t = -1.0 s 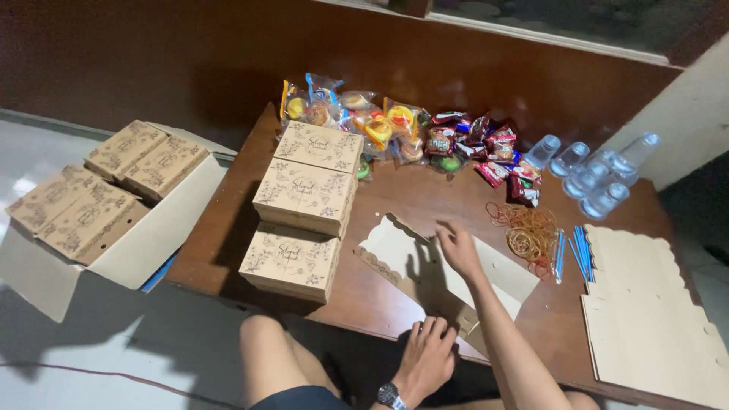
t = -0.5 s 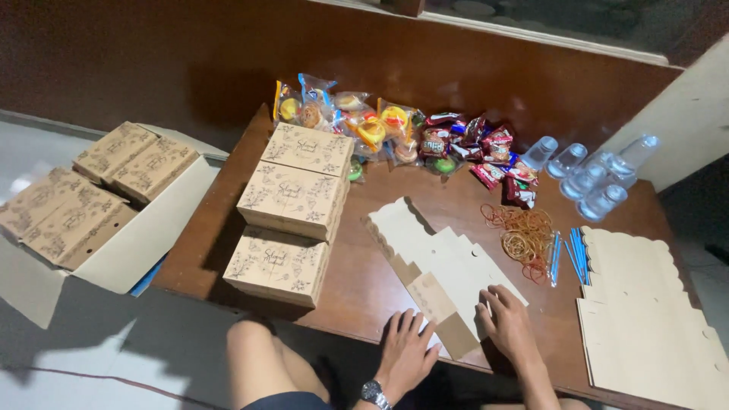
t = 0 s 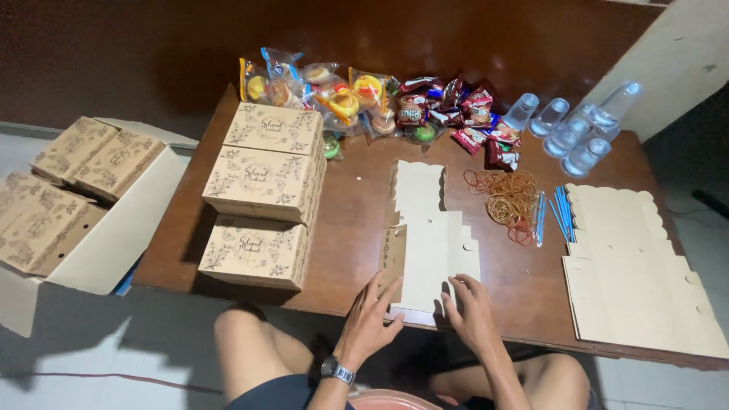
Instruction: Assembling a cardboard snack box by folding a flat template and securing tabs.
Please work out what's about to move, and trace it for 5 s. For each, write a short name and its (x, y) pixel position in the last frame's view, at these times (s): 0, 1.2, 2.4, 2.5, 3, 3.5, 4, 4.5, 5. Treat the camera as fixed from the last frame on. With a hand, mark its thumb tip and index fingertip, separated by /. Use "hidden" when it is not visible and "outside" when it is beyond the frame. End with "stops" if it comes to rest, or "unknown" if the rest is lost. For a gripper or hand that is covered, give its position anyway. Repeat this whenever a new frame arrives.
flat cardboard snack box template: (426, 245) (422, 246) (415, 235) (414, 234) (415, 235) (413, 236) (416, 238) (419, 248) (418, 247)
left hand: (401, 315)/(400, 279) (396, 310)/(392, 285) (383, 290)/(373, 262) (384, 287)/(374, 263) (384, 267)/(375, 266) (381, 267)/(371, 283) (378, 267)/(376, 269) (382, 272)/(384, 277) (384, 277)/(378, 271)
right hand: (445, 297)/(449, 280) (423, 316)/(431, 293) (443, 307)/(455, 306) (440, 307)/(453, 296) (462, 278)/(467, 273) (447, 275)/(456, 266) (427, 271)/(438, 278) (384, 287)/(385, 275) (387, 285)/(383, 276)

